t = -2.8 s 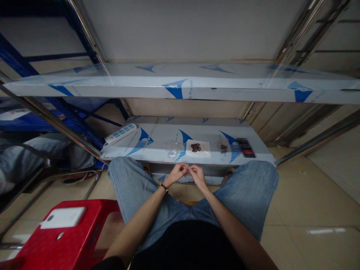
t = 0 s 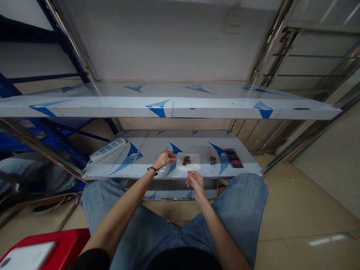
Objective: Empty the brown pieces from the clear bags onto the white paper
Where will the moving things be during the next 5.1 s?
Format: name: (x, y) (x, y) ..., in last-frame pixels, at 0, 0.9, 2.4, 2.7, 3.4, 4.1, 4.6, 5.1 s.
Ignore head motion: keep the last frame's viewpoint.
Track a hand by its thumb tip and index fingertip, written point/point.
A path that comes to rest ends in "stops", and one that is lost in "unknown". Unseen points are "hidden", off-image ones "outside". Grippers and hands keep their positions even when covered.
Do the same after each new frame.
small clear plastic bag: (178, 159) (194, 155) (188, 151) (182, 154) (165, 162) (160, 168) stops
small clear plastic bag: (213, 159) (213, 159) (213, 159) (213, 159) (213, 158) (211, 155) (184, 175) (182, 175)
left hand: (176, 159)/(175, 159) (191, 157)/(191, 156) (185, 150)/(185, 152) unknown
right hand: (187, 173)/(188, 173) (189, 175)/(189, 174) (188, 176)/(188, 175) (189, 177)/(189, 176) (211, 163)/(209, 156) (214, 155)/(214, 150) (185, 172)/(187, 171) (187, 172)/(191, 167)

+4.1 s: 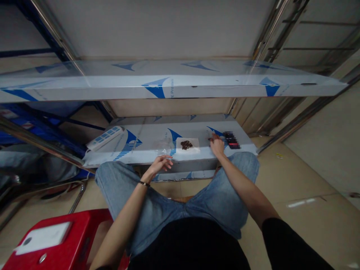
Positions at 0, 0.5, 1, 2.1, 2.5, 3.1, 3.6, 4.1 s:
small clear plastic bag: (211, 139) (185, 159) (183, 159) (176, 165) (180, 166) (177, 170) (176, 169) (180, 165)
left hand: (171, 161)/(173, 159) (180, 159)/(184, 164) (181, 160)/(181, 162) (180, 162)/(179, 165) (182, 163)/(181, 166) (178, 168)/(177, 171) (175, 168)/(174, 170) (178, 162)/(178, 164)
right hand: (213, 139)/(213, 134) (187, 156)/(188, 155) (188, 156)/(191, 151) (177, 162)/(177, 162) (179, 160)/(180, 162) (176, 165)/(178, 168) (180, 167)/(180, 166) (180, 160)/(180, 160)

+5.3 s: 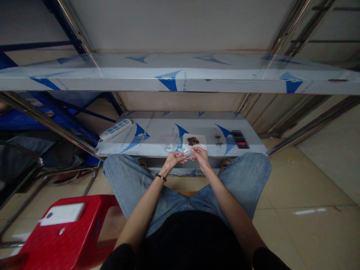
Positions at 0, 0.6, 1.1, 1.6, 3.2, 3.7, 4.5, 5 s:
small clear plastic bag: (188, 154) (180, 145) (187, 137) (192, 134) (169, 148) stops
small clear plastic bag: (219, 144) (219, 144) (219, 144) (219, 144) hidden (224, 141) (193, 156) (191, 156)
left hand: (187, 158)/(185, 156) (183, 142)/(180, 143) (184, 138)/(183, 136) (190, 134)/(189, 133) (167, 146)/(165, 146) (154, 144)/(151, 140) (188, 153)/(189, 159) (187, 155)/(187, 159)
right hand: (190, 150)/(192, 151) (199, 149)/(200, 149) (202, 147)/(203, 149) (202, 147)/(202, 148) unknown

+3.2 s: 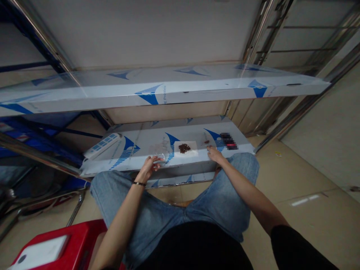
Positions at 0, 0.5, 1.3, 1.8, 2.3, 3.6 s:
small clear plastic bag: hidden (213, 145) (185, 164) (182, 164) (181, 163) (181, 169)
left hand: (158, 157)/(156, 157) (145, 156)/(140, 153) (179, 161)/(182, 167) (179, 163)/(179, 167) (180, 165)/(179, 167) (181, 168)/(182, 172)

